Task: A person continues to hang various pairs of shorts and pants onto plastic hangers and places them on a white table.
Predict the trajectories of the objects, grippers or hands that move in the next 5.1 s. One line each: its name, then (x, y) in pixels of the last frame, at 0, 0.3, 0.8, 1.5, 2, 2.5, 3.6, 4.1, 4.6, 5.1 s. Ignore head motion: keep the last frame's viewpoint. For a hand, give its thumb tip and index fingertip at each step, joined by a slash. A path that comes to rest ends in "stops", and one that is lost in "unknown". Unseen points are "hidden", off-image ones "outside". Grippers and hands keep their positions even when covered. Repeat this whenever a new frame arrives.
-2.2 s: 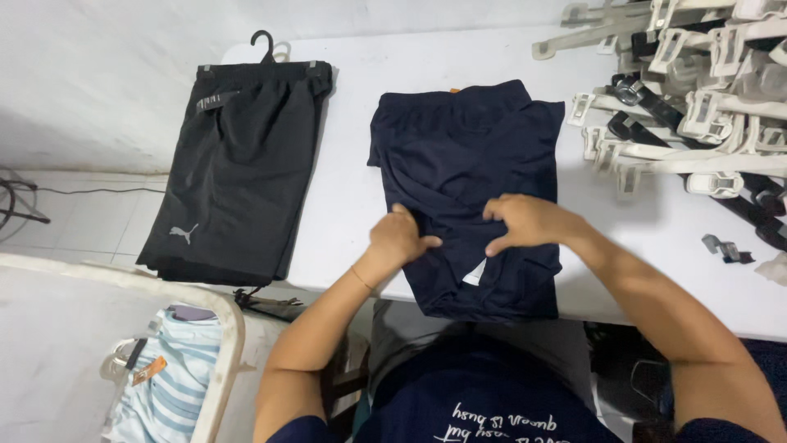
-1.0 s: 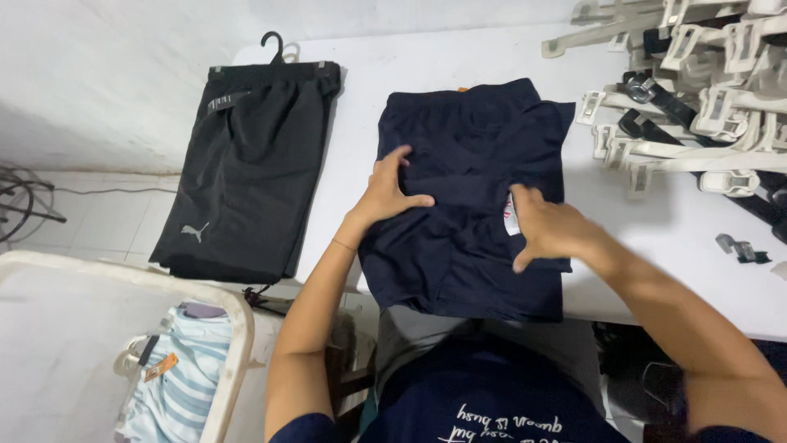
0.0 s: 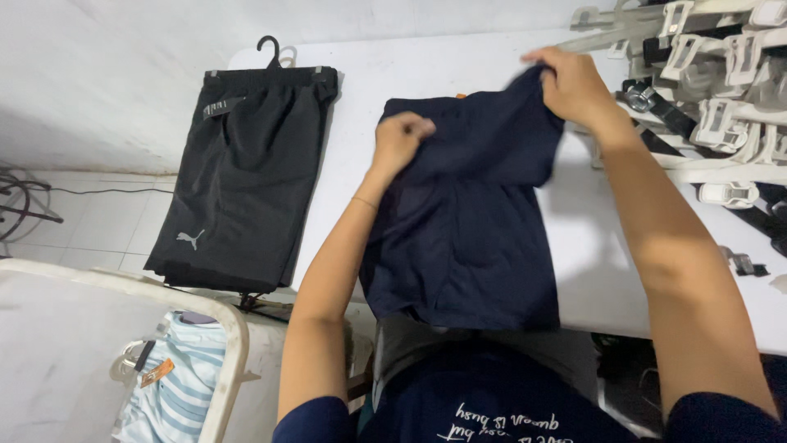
navy shorts with red NY logo: (465, 203) (456, 209) (468, 209) (465, 214) (468, 214) (471, 212) (470, 194) (459, 157) (462, 209) (464, 211)
left hand: (432, 126)/(429, 130) (384, 180)/(371, 183) (368, 201)/(354, 202) (423, 286)/(410, 271) (447, 118)/(429, 140) (457, 196)/(462, 145) (424, 113)/(408, 113) (342, 23)/(331, 5) (359, 287)/(363, 274) (368, 210)/(373, 211)
right hand: (550, 74)/(522, 58) (522, 174)/(552, 171) (566, 235)/(577, 227) (551, 278)/(531, 257) (522, 108)/(538, 102) (565, 101)/(553, 95) (590, 46)/(593, 66) outside/(672, 13) (567, 288)/(560, 282) (539, 228)/(531, 217)

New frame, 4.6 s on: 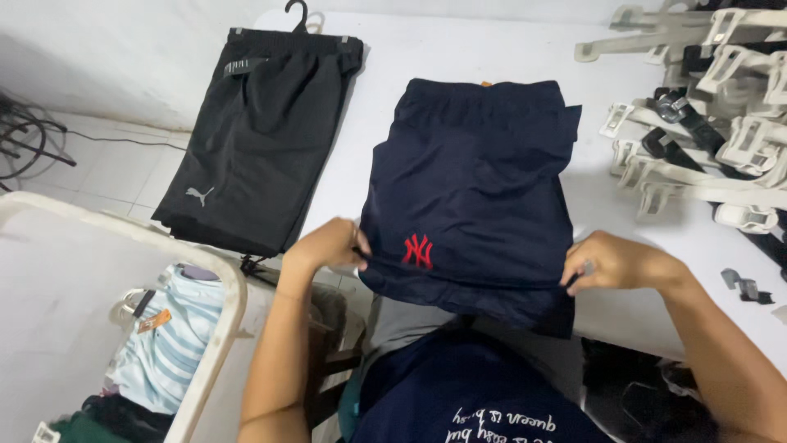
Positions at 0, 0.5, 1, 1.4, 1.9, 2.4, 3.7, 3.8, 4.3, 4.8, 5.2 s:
navy shorts with red NY logo: (473, 203) (476, 205) (476, 215) (482, 168) (471, 236) stops
black plastic clip hanger: (728, 197) (728, 197) (728, 197) (728, 197) (728, 197) (728, 197) (772, 202) (777, 197) (761, 231) (726, 240) (722, 239)
left hand: (361, 268)/(367, 255) (379, 192)/(384, 193) (421, 98)/(404, 99) (415, 7)/(408, 7) (400, 209)/(396, 206) (404, 183)/(397, 167) (746, 206)/outside (738, 198)/outside (742, 203)/outside (702, 249)/(733, 219) (652, 239)/(662, 211)
right hand: (569, 296)/(562, 289) (549, 232)/(542, 220) (539, 104)/(567, 105) (588, 29)/(600, 17) (575, 226)/(563, 199) (564, 198)/(584, 176) (766, 243)/outside (769, 243)/outside (762, 251)/outside (741, 257)/(757, 242) (691, 247)/(729, 216)

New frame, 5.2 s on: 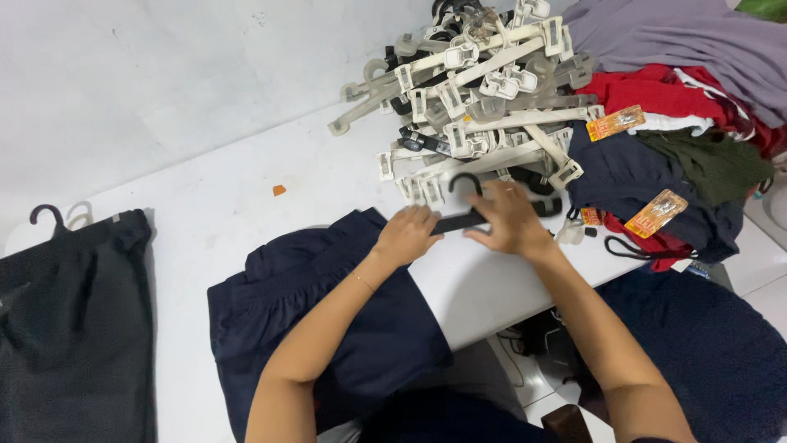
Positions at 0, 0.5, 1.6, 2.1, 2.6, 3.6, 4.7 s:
black plastic clip hanger: (473, 218) (394, 235) (316, 244) (308, 252) (292, 248) (284, 265) (293, 262)
left hand: (445, 239)/(438, 215) (332, 267)/(326, 246) (272, 296)/(254, 275) (244, 294)/(215, 273) (233, 300)/(217, 289) (233, 333)/(208, 306) (226, 296)/(203, 297)
right hand: (466, 232)/(469, 199) (394, 240)/(391, 224) (253, 281)/(271, 274) (254, 293)/(253, 272) (225, 287)/(227, 263) (225, 320)/(220, 297) (221, 295)/(222, 279)

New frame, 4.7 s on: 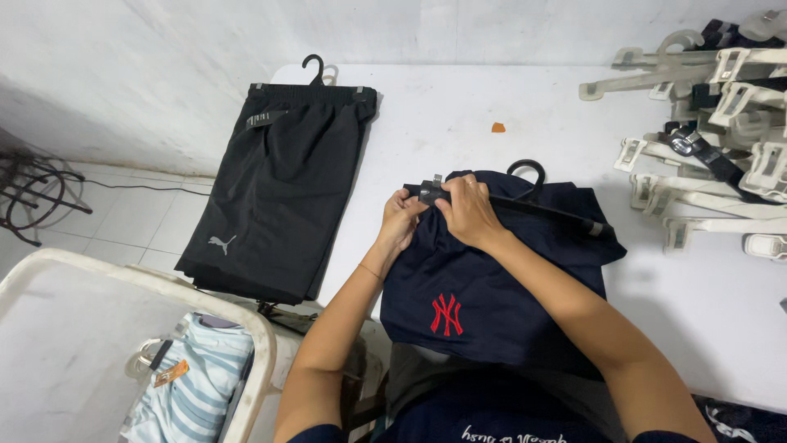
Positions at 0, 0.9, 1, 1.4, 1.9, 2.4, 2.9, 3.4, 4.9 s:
left hand: (427, 203)/(409, 195) (432, 198)/(431, 194) (430, 199)/(428, 195) (429, 195)/(422, 171) (584, 212)/(583, 188) (595, 190)/(581, 172) (589, 176)/(580, 168) (590, 205)/(581, 188) (589, 220)/(585, 204)
right hand: (439, 202)/(445, 189) (435, 207)/(434, 189) (437, 207)/(433, 188) (586, 225)/(596, 200) (592, 202)/(596, 190) (599, 197)/(603, 201) (581, 212)/(605, 198) (596, 196)/(610, 195) (590, 201)/(594, 209)

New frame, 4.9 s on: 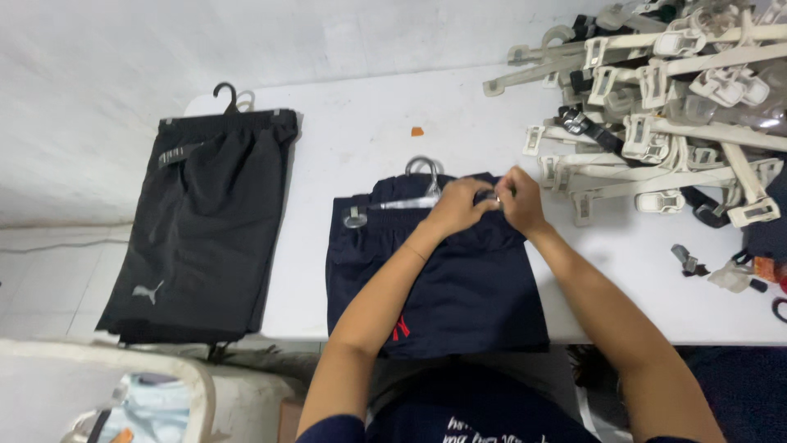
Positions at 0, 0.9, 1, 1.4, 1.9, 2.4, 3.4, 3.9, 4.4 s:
navy shorts with red NY logo: (435, 267) (427, 251) (419, 241) (374, 211) (242, 235) (198, 215) (197, 223) (199, 223) (204, 207)
black plastic clip hanger: (428, 202) (377, 146) (360, 133) (309, 108) (233, 99) (232, 84) (206, 113) (213, 115) (223, 100)
left hand: (497, 201)/(493, 187) (343, 278)/(344, 287) (364, 297)/(324, 284) (334, 328)/(328, 317) (134, 331)/(113, 344) (34, 300)/(6, 301) (240, 302)/(221, 306) (223, 325)/(216, 319) (225, 304)/(220, 302)
right hand: (498, 184)/(503, 190) (422, 117)/(420, 110) (406, 104)/(404, 99) (349, 84)/(350, 81) (272, 89)/(280, 88) (268, 82)/(279, 88) (226, 115)/(254, 99) (240, 129)/(259, 122) (244, 111)/(270, 94)

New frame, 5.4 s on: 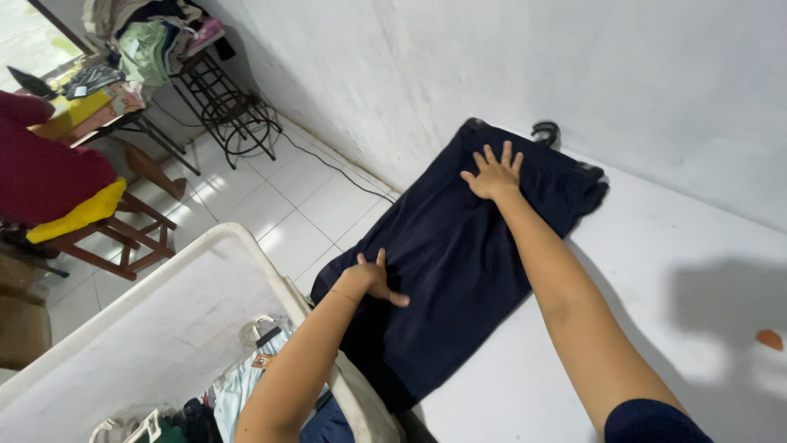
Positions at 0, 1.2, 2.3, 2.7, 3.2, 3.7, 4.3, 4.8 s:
left hand: (414, 308)/(381, 254) (474, 419)/(444, 378) outside unknown
right hand: (464, 171)/(477, 155) (544, 397)/(553, 354) outside unknown

